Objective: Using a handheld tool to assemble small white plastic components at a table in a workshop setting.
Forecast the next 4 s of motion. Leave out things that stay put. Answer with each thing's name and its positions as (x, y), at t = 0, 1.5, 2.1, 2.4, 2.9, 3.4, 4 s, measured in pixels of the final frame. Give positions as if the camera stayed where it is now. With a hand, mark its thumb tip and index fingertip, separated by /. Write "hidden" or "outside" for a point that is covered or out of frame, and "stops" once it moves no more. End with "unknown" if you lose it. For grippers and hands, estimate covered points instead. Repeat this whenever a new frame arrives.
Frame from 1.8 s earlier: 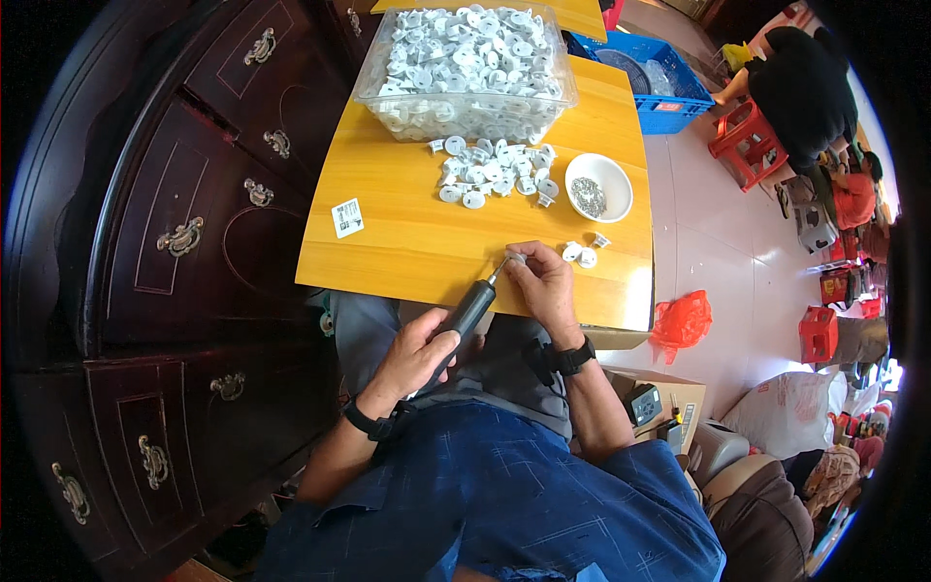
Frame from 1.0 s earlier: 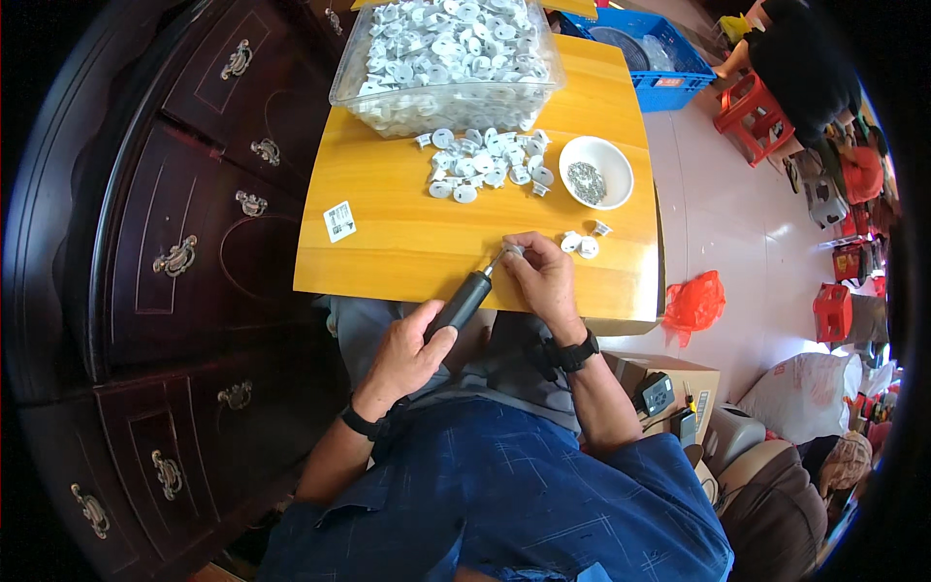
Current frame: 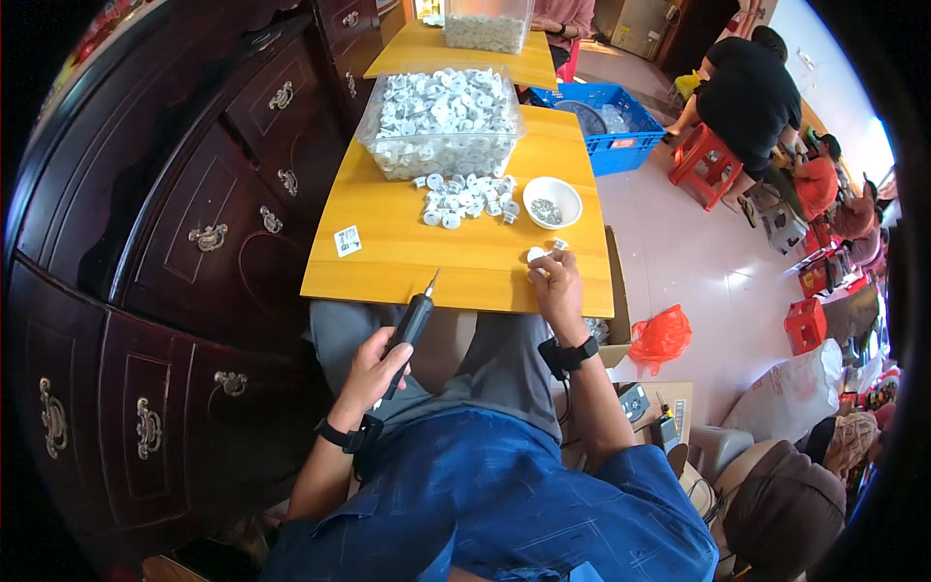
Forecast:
tiny metal screw: hidden hidden hidden (441, 286) (446, 290) (439, 290) (417, 269)
left hand: (410, 347)/(410, 342) (404, 371)/(407, 360) (408, 364)/(414, 353) (411, 363)/(416, 352) (415, 364)/(420, 357) (410, 359)/(414, 359) (390, 345)/(404, 346)
right hand: (536, 270)/(537, 256) (548, 197)/(550, 191) (461, 266)/(462, 263) (448, 281)/(447, 276) (452, 282)/(450, 278) (443, 282)/(440, 272) (461, 233)/(466, 215)

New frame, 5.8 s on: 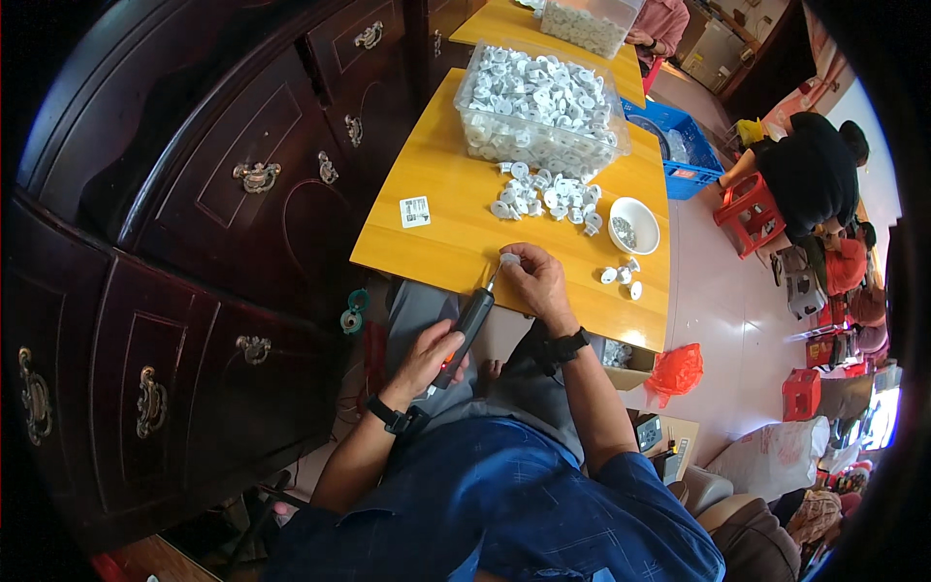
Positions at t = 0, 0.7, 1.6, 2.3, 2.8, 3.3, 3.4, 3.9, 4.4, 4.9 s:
small white plastic part: (511, 259) (511, 261) (510, 264) (511, 264) (512, 266) (522, 274) (524, 275) (527, 277) (539, 280) (588, 287)
right hand: (508, 265)/(506, 254) (509, 265)/(508, 256) (510, 269)/(508, 257) (509, 270)/(508, 258) (509, 271)/(509, 260) (521, 278)/(520, 266) (522, 279)/(521, 267) (526, 281)/(525, 269) (537, 278)/(534, 273) (583, 285)/(581, 279)

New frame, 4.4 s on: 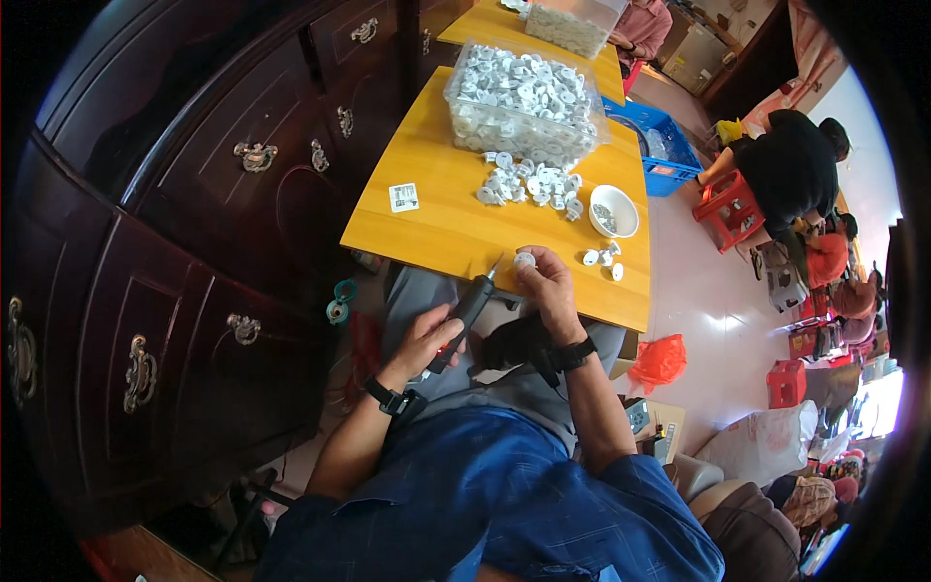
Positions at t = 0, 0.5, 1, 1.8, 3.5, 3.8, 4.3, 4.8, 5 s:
small white plastic part: (525, 260) (571, 269) (611, 250) hidden (608, 256) stops
right hand: (522, 261)/(520, 256) (567, 268)/(564, 262) (611, 254)/(612, 243) (580, 216)/(585, 216) (497, 244)/(498, 243) (499, 243)/(499, 242) (491, 246)/(492, 243) (484, 253)/(487, 240) (512, 247)/(519, 232)

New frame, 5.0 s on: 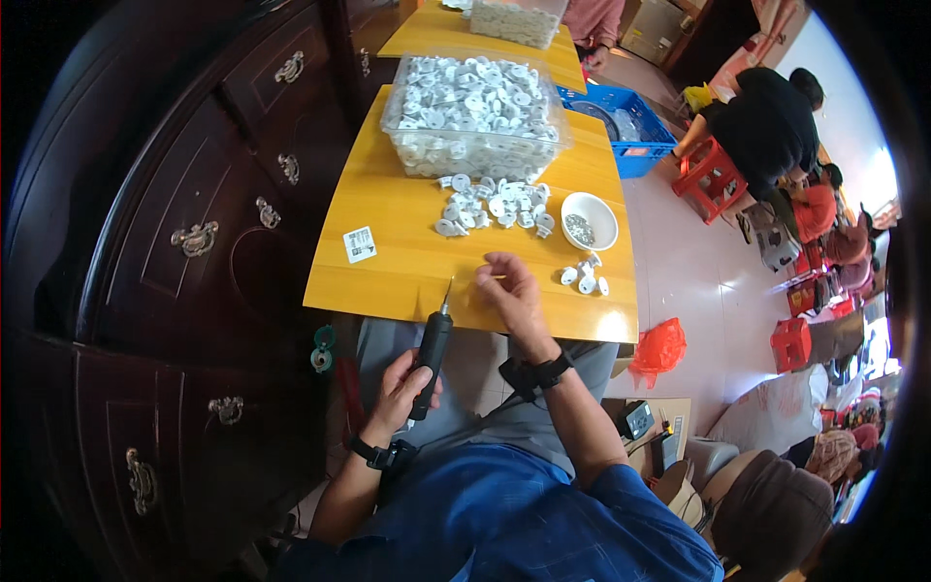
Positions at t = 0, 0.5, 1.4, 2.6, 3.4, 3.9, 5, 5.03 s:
small white plastic part: hidden (486, 220) (493, 266) (491, 277) (482, 281) stops
right hand: (481, 279)/(486, 260) (477, 231)/(482, 212) (488, 266)/(491, 261) (483, 278)/(481, 265) (477, 284)/(476, 276) stops

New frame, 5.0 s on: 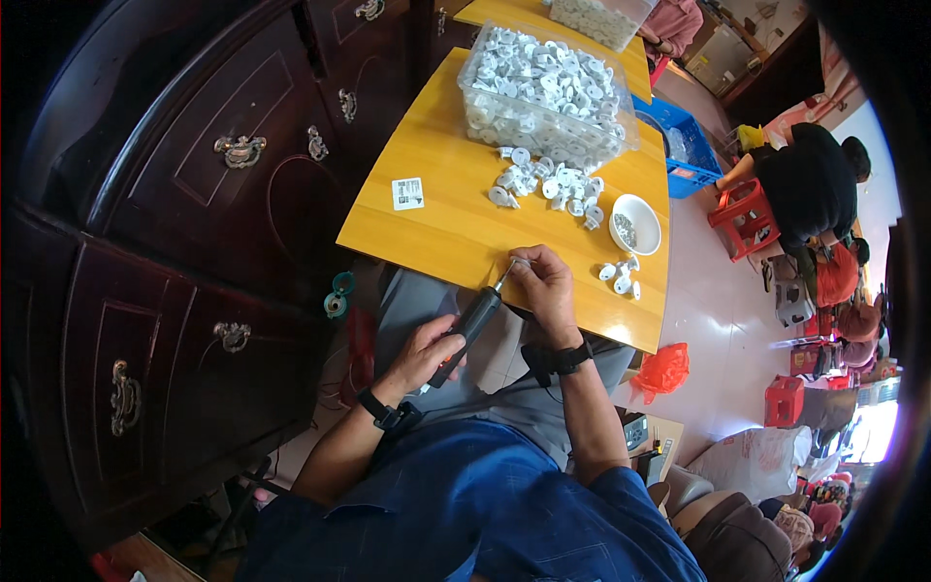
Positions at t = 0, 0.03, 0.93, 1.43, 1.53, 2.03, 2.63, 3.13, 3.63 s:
black electric screwdriver: (468, 327) (468, 327) (468, 329) (475, 330) (475, 330) (474, 326) (469, 321) (469, 318) (463, 306)
left hand: (462, 337)/(467, 338) (461, 337)/(468, 338) (461, 337)/(471, 338) (463, 333)/(476, 342) (463, 332)/(477, 341) (462, 328)/(474, 338) (461, 322)/(467, 332) (462, 321)/(470, 328) (452, 310)/(468, 315)

